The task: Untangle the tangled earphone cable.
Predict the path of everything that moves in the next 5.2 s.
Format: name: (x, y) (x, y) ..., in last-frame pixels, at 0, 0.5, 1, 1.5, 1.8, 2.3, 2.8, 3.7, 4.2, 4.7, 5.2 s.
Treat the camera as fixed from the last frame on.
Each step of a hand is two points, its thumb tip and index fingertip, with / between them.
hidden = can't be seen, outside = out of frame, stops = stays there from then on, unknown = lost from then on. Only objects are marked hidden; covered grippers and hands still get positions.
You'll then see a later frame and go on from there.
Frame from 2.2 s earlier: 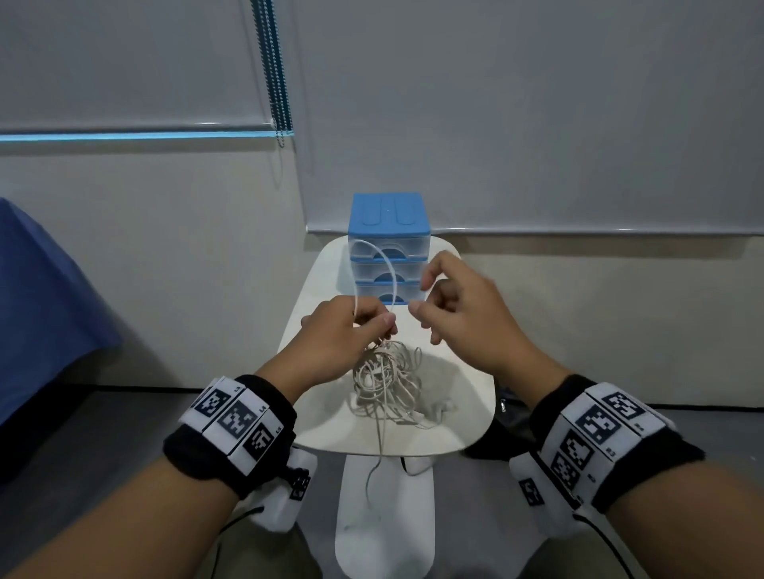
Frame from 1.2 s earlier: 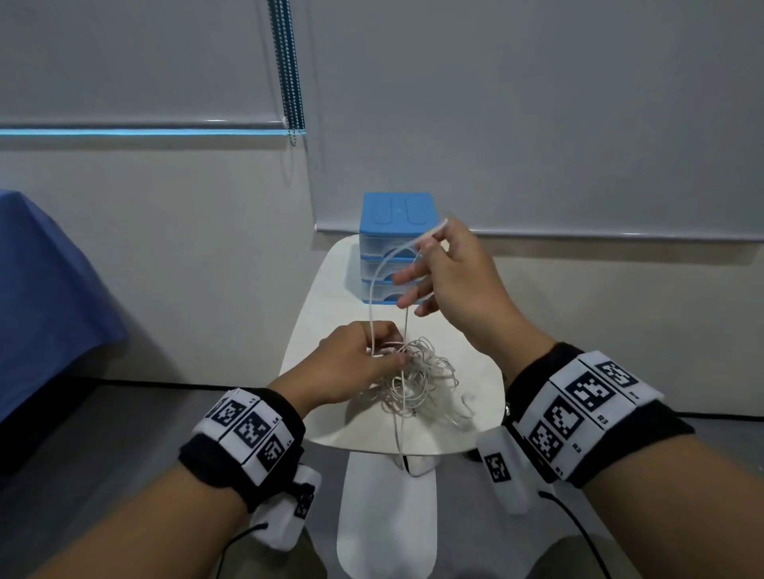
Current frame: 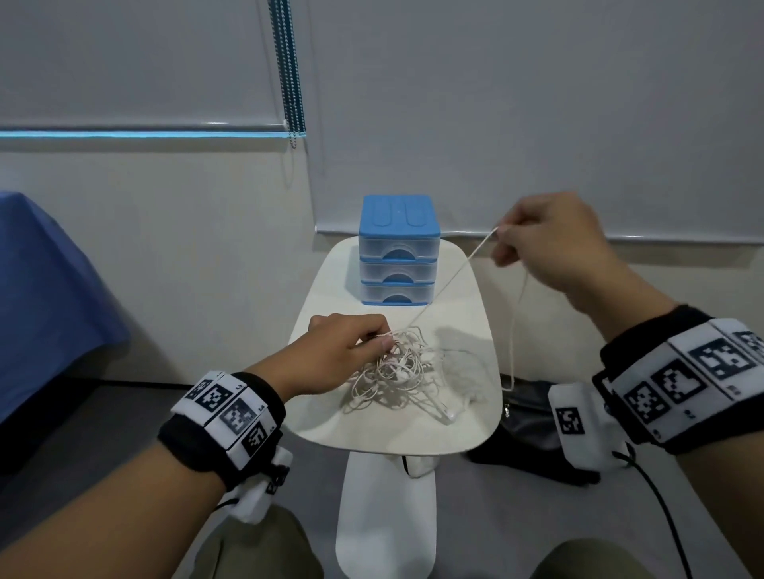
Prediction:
tangled white earphones: (400, 368) (396, 368) (399, 375) (431, 374) (425, 377) (390, 367) (390, 377) (405, 401) (406, 406) (402, 405) (410, 392)
left hand: (390, 335)/(374, 354) (397, 329)/(366, 351) (413, 331)/(376, 356) (403, 345)/(404, 326) (446, 370)/(451, 321) (396, 344)/(375, 341) (401, 353)/(387, 349) (401, 383)/(412, 374) (406, 380)/(410, 376) (403, 346)/(395, 334) (431, 380)/(428, 397)
right hand: (503, 234)/(496, 242) (570, 207)/(555, 214) (411, 334)/(409, 342) (456, 282)/(450, 297) (451, 273)/(447, 292) (448, 323)/(453, 340) (410, 362)/(414, 384) (420, 387)/(420, 400) (424, 371)/(421, 382) (416, 382)/(418, 384) (429, 315)/(424, 314)

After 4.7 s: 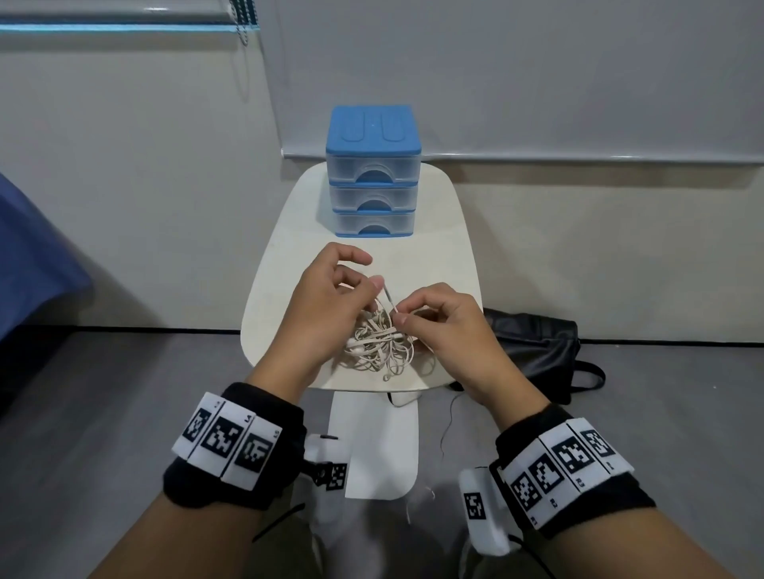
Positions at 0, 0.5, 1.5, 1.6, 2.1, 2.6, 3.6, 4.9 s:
tangled white earphones: (380, 343) (387, 330) (390, 341) (389, 343) (379, 328) (382, 333) (391, 325) (396, 332)
left hand: (380, 280)/(370, 267) (411, 316)/(406, 334) (407, 312)/(395, 329) (406, 317)/(395, 330) (407, 326)/(403, 327) (403, 318)/(398, 326) (405, 333)/(402, 327) (378, 349)/(392, 333)
right hand: (394, 319)/(397, 321) (407, 244)/(402, 243) (390, 297)/(384, 300) (389, 297)/(387, 304) (400, 278)/(395, 289) (391, 286)/(398, 243) (732, 81)/(729, 95) (475, 258)/(481, 251)

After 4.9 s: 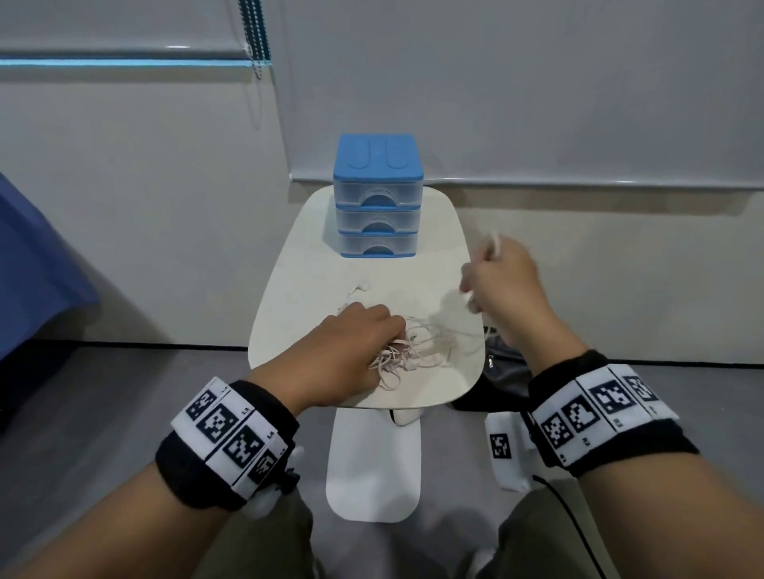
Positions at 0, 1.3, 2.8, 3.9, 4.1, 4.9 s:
tangled white earphones: (398, 350) (310, 282) (348, 301) (374, 359) (374, 361) (368, 351)
left hand: (380, 366)/(393, 350) (297, 248)/(302, 242) (345, 300)/(339, 270) (373, 315)/(379, 333) (378, 325)/(376, 335) (376, 312)/(370, 313)
right hand: (474, 278)/(479, 272) (434, 302)/(434, 306) (401, 267)/(401, 282) (398, 336)/(403, 358) (397, 335)/(401, 357) (405, 348)/(404, 342)

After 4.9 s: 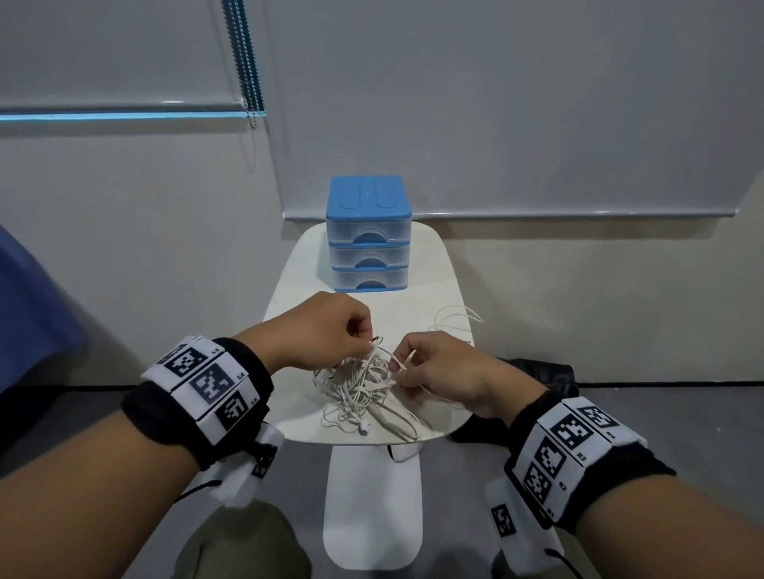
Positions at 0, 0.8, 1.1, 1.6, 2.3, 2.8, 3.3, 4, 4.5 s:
tangled white earphones: (363, 386) (355, 389) (351, 387) (345, 386) (347, 376) (363, 369) (368, 378) stops
left hand: (370, 346)/(364, 347) (376, 350)/(370, 355) (359, 336)/(357, 345) (352, 328)/(366, 315) (356, 283)/(359, 252) (350, 224)/(363, 251) (382, 333)/(386, 345) (386, 321)/(396, 333) (374, 318)/(366, 353)
right hand: (400, 381)/(398, 375) (382, 363)/(389, 332) (361, 343)/(367, 344) (361, 284)/(359, 298) (363, 244)/(363, 271) (354, 312)/(354, 322) (387, 140)/(363, 168) (476, 68)/(444, 57) (497, 180)/(491, 195)

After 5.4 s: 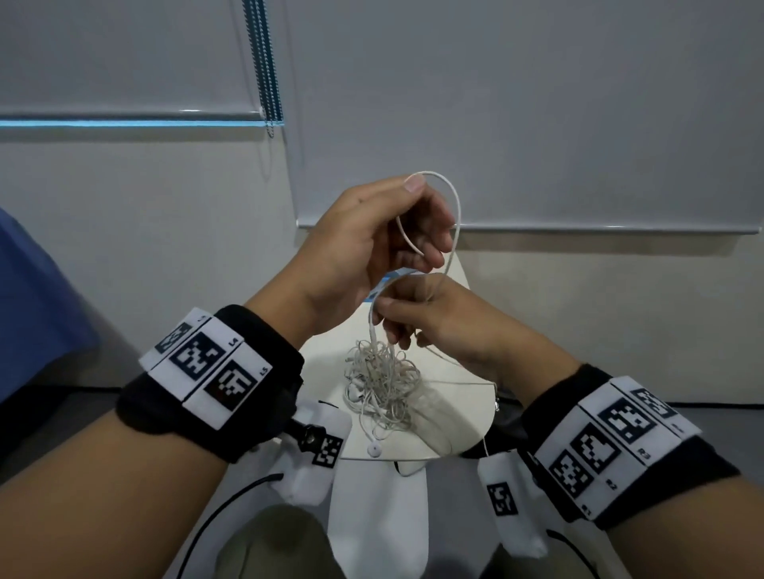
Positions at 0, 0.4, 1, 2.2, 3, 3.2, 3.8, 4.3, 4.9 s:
tangled white earphones: (381, 380) (381, 381) (419, 369) (386, 405) (390, 418) (394, 424) (377, 398) (381, 376) (379, 374)
left hand: (416, 187)/(441, 230) (454, 235)/(471, 228) (392, 360)/(426, 326) (372, 373)/(363, 380) (379, 385)/(397, 366) (390, 386)/(400, 372) (384, 339)/(375, 343) (398, 326)/(382, 328) (361, 351)/(364, 357)
right hand: (385, 306)/(379, 322) (396, 282)/(396, 305) (454, 250)/(444, 250) (398, 344)/(410, 361) (408, 369)/(411, 388) (410, 386)/(414, 397) (396, 363)/(400, 375) (405, 357)/(406, 365) (406, 355)/(413, 367)

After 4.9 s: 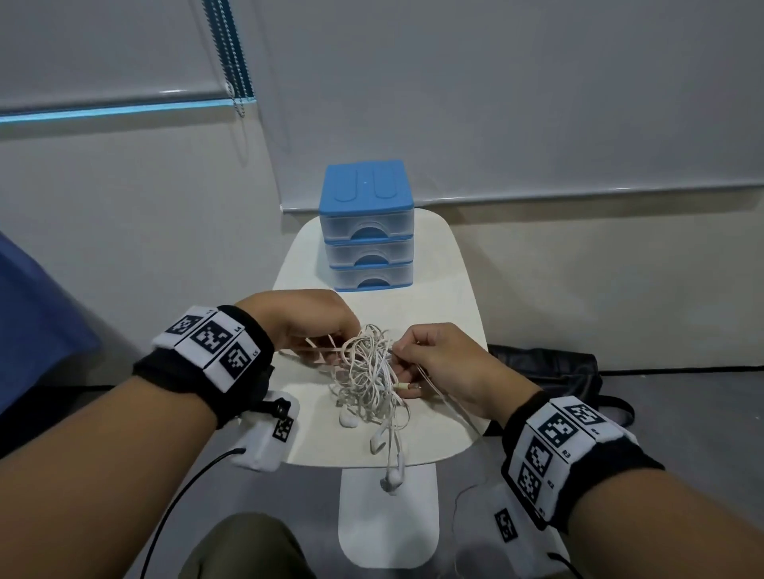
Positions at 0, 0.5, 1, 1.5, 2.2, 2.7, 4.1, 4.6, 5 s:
tangled white earphones: (366, 372) (385, 374) (385, 372) (389, 380) (382, 370) (383, 407) (398, 406) (392, 396) (395, 390)
left hand: (346, 348)/(349, 356) (373, 345)/(381, 352) (385, 332)/(370, 349) (410, 335)/(374, 357) (369, 342)/(364, 341) (375, 374)/(373, 373) (400, 369)/(397, 378) (391, 369)/(393, 369) (394, 349)/(394, 350)
right hand: (396, 349)/(402, 363) (395, 353)/(396, 362) (396, 352)/(390, 353) (399, 357)/(401, 359) (386, 329)/(393, 332) (377, 381)/(379, 383) (400, 374)/(396, 376) (406, 365)/(401, 369) (393, 320)/(398, 320)

